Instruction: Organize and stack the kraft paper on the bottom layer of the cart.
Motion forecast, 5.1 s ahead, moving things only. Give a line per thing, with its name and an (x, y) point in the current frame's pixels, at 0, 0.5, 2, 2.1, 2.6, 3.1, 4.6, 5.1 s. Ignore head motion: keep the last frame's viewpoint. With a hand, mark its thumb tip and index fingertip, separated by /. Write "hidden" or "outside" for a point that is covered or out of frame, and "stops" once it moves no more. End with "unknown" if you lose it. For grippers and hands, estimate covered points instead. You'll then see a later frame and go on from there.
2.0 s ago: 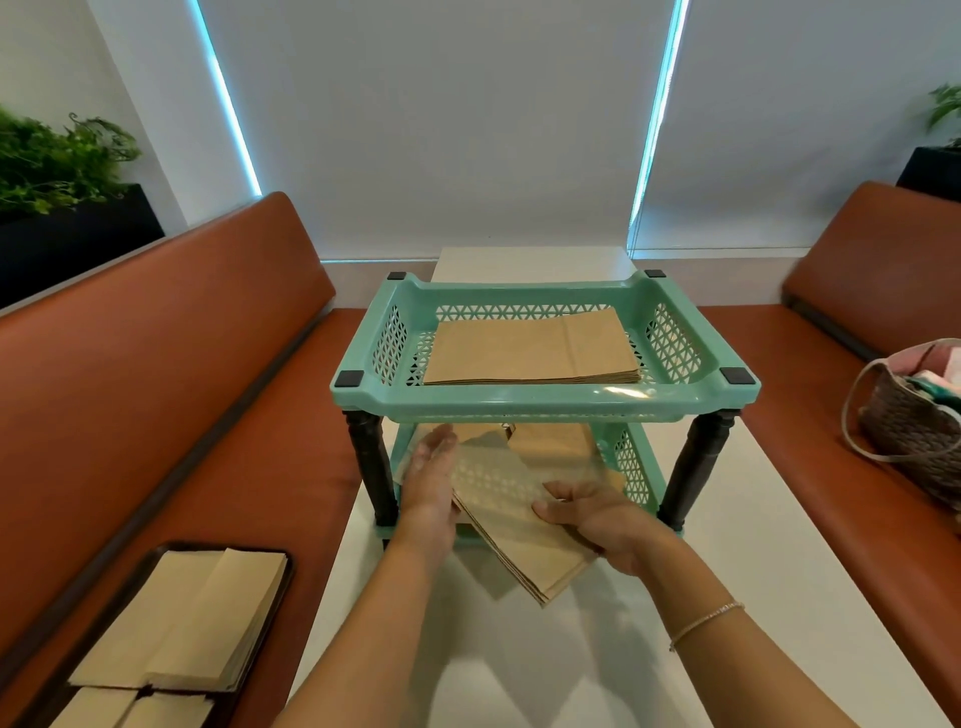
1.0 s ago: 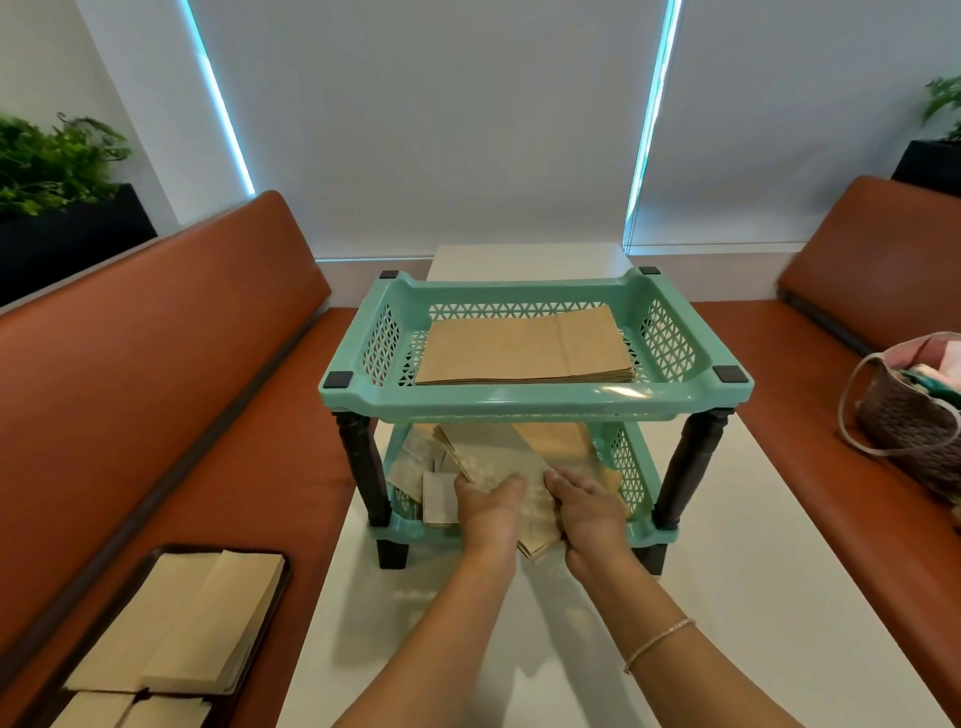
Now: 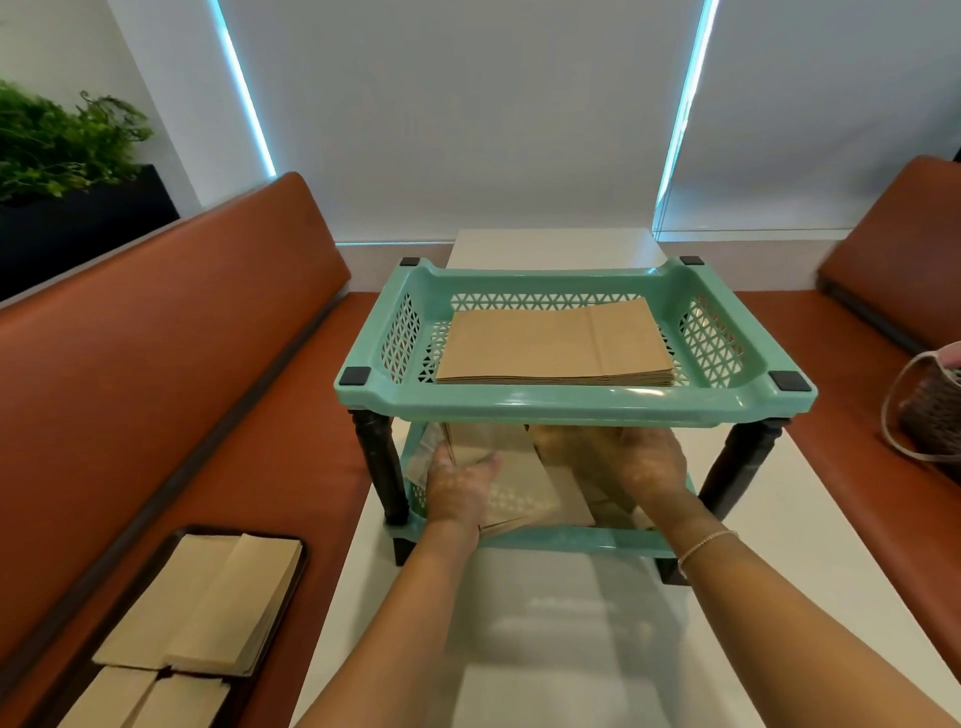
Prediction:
stack of kraft paper bags: (500, 476) (511, 478) (539, 467) (522, 458) (496, 454) (482, 461) (537, 487) (530, 482)
kraft paper bag: (586, 467) (538, 471) hidden hidden hidden hidden hidden hidden
kraft paper bag: hidden hidden hidden (580, 451) (561, 474) (583, 478) hidden hidden
left hand: (500, 453)/(464, 429) (485, 437)/(479, 442) (544, 452)/(513, 437) (515, 441)/(495, 429) (475, 450)/(472, 437) (459, 453)/(443, 425) (521, 426)/(512, 428) (464, 432)/(458, 434)
right hand: (596, 425)/(610, 422) (563, 459)/(555, 454) (605, 434)/(586, 450) (600, 442)/(595, 457) (553, 489)/(581, 460) (640, 425)/(643, 417) (542, 472)/(531, 466) (567, 463)/(567, 453)

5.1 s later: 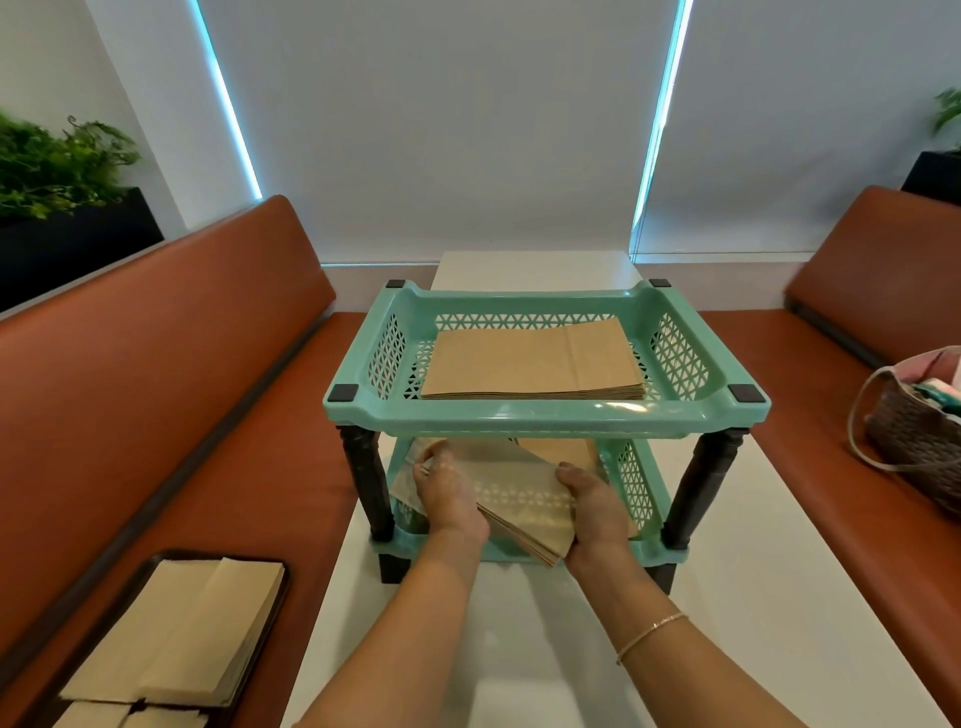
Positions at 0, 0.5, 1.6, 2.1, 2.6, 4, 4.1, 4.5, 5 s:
stack of kraft paper bags: (514, 495) (516, 487) (481, 462) (507, 469) (500, 469) (514, 493) (513, 495) (514, 493) (501, 494)
kraft paper bag: (568, 458) (568, 458) (593, 492) (590, 490) (580, 486) hidden hidden hidden hidden
left hand: (450, 447)/(444, 449) (507, 455)/(474, 458) (513, 488)/(509, 437) (500, 454)/(498, 447) (488, 440)/(472, 435) (443, 425)/(456, 430) (440, 433)/(449, 441) (489, 442)/(458, 449) (514, 443)/(467, 462)
right hand: (549, 476)/(549, 466) (561, 474)/(557, 470) (600, 456)/(610, 441) (607, 452)/(618, 445) (596, 461)/(599, 459) (542, 463)/(536, 464) (530, 474)/(529, 474) stops

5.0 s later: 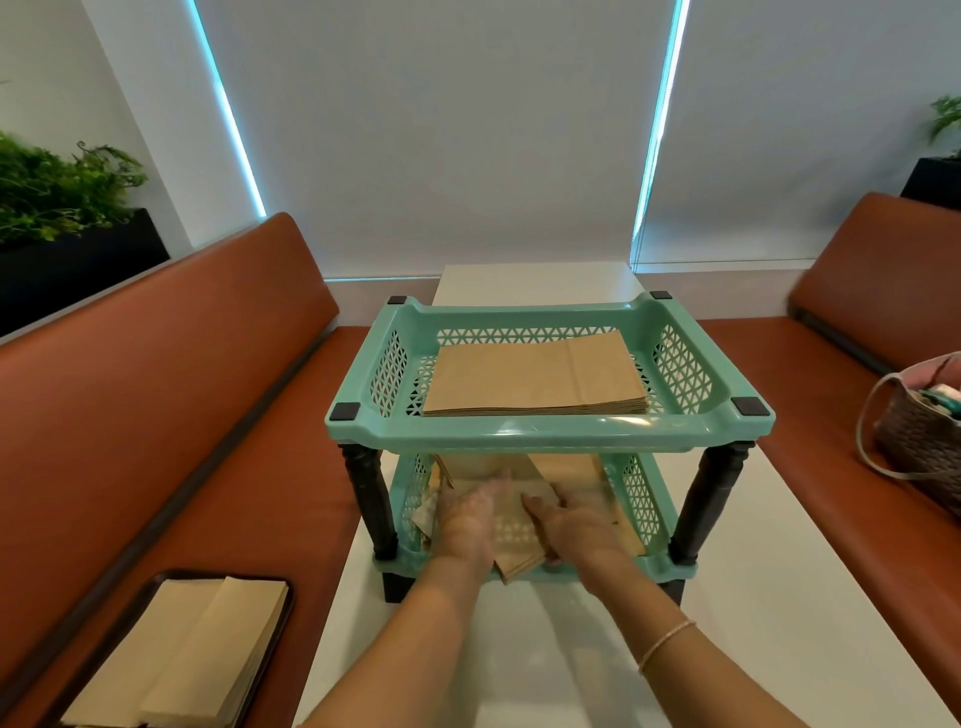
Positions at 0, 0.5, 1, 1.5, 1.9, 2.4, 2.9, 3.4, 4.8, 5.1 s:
stack of kraft paper bags: (505, 510) (493, 510) (493, 507) (499, 504) (494, 503) (492, 501) stops
kraft paper bag: (578, 479) (578, 479) (578, 479) (578, 479) (562, 490) (564, 493) (572, 495) (534, 490) stops
left hand: (517, 458)/(470, 477) (450, 436)/(493, 441) (461, 432)/(484, 434) (508, 489)/(500, 482) (496, 488)/(485, 480) (491, 483)/(476, 472) (482, 477)/(467, 470) (505, 460)/(479, 465) (512, 463)/(468, 458) (502, 472)/(484, 447)
right hand: (527, 489)/(536, 487) (506, 517)/(507, 531) (504, 509)/(499, 525) (526, 462)/(528, 478) (559, 510)/(577, 484) (573, 494)/(577, 486) (613, 459)/(613, 451) (567, 476)/(564, 467) (566, 467)/(573, 463) (567, 467)/(571, 468)

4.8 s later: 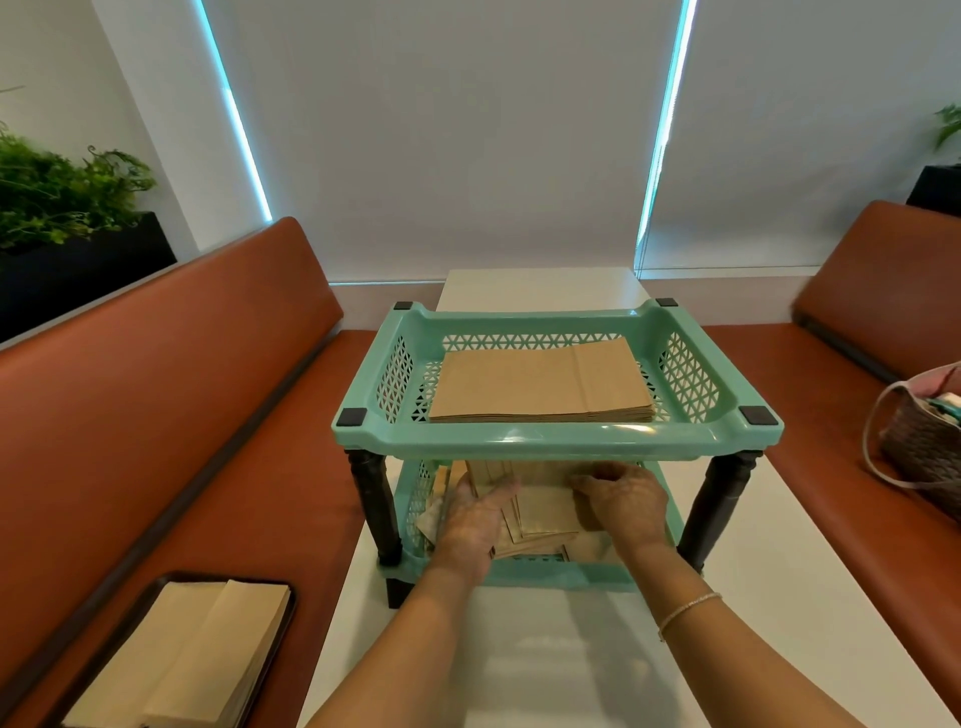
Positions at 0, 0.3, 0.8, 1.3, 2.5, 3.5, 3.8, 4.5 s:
stack of kraft paper bags: (495, 506) (490, 508) (501, 512) (517, 506) (517, 505) (488, 507) stops
kraft paper bag: hidden hidden hidden (597, 485) (597, 485) (570, 501) stops
left hand: (518, 469)/(473, 463) (507, 478)/(489, 452) (500, 482)/(500, 483) (525, 480)/(498, 464) (522, 472)/(488, 464) (506, 480)/(471, 461) (495, 487)/(472, 467) (495, 490)/(469, 467)
right hand: (572, 474)/(579, 469) (573, 474)/(576, 475) (579, 495)/(575, 484) (546, 492)/(545, 479) (557, 468)/(560, 484) (566, 520)/(592, 493) (564, 525)/(604, 491) (602, 484)/(598, 487)

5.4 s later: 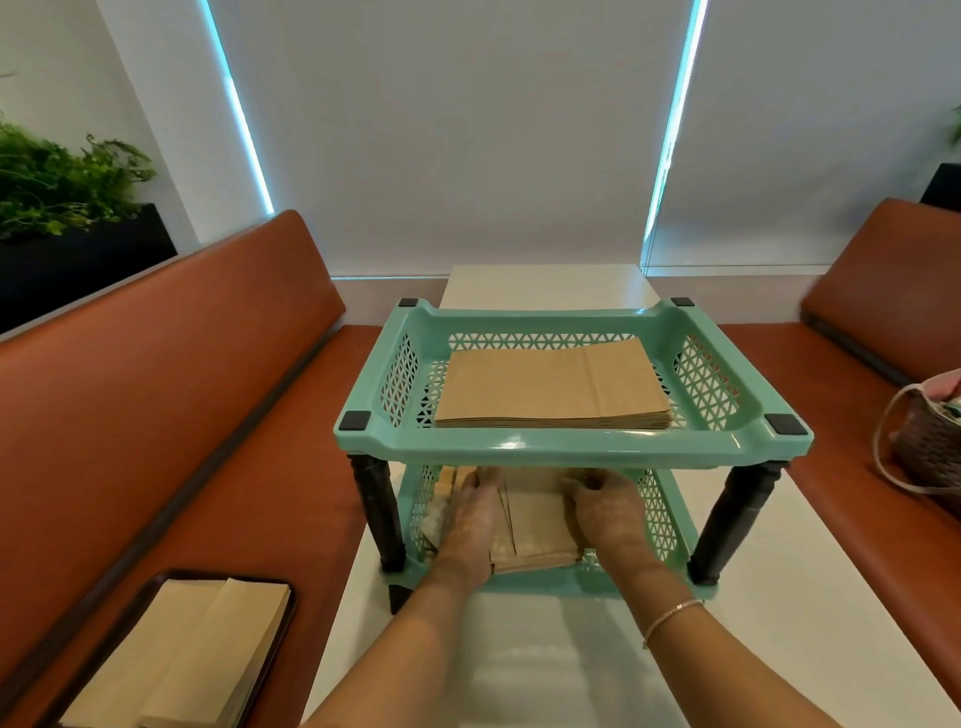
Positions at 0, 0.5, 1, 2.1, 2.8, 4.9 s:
stack of kraft paper bags: (508, 521) (525, 515) (549, 515) (532, 517) (521, 517) (591, 519)
left hand: (516, 481)/(491, 460) (523, 476)/(498, 465) (534, 462)/(514, 447) (494, 457)/(462, 459) (526, 456)/(502, 479) (582, 550)/(569, 545)
right hand: (563, 476)/(567, 475) (548, 466)/(551, 483) (574, 461)/(550, 470) (563, 477)/(560, 495) (536, 487)/(534, 488) (626, 512)/(627, 489)

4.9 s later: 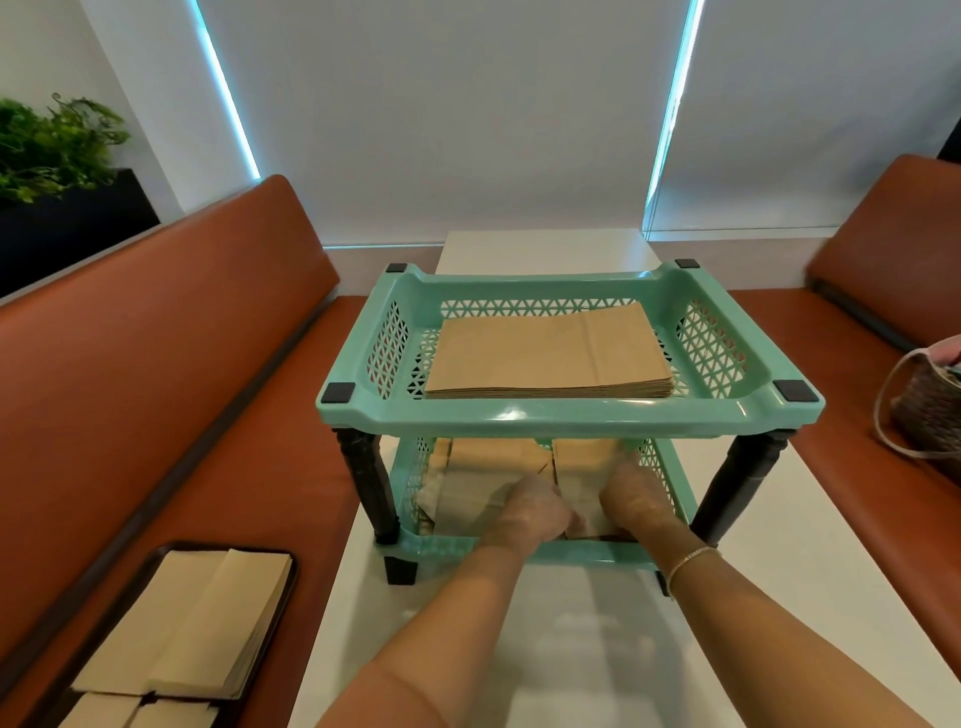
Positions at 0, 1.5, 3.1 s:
left hand: (579, 520)/(566, 514) (506, 509)/(445, 449) (506, 461)/(494, 439)
right hand: (624, 481)/(625, 457) (591, 466)/(592, 452) (577, 477)/(593, 445)

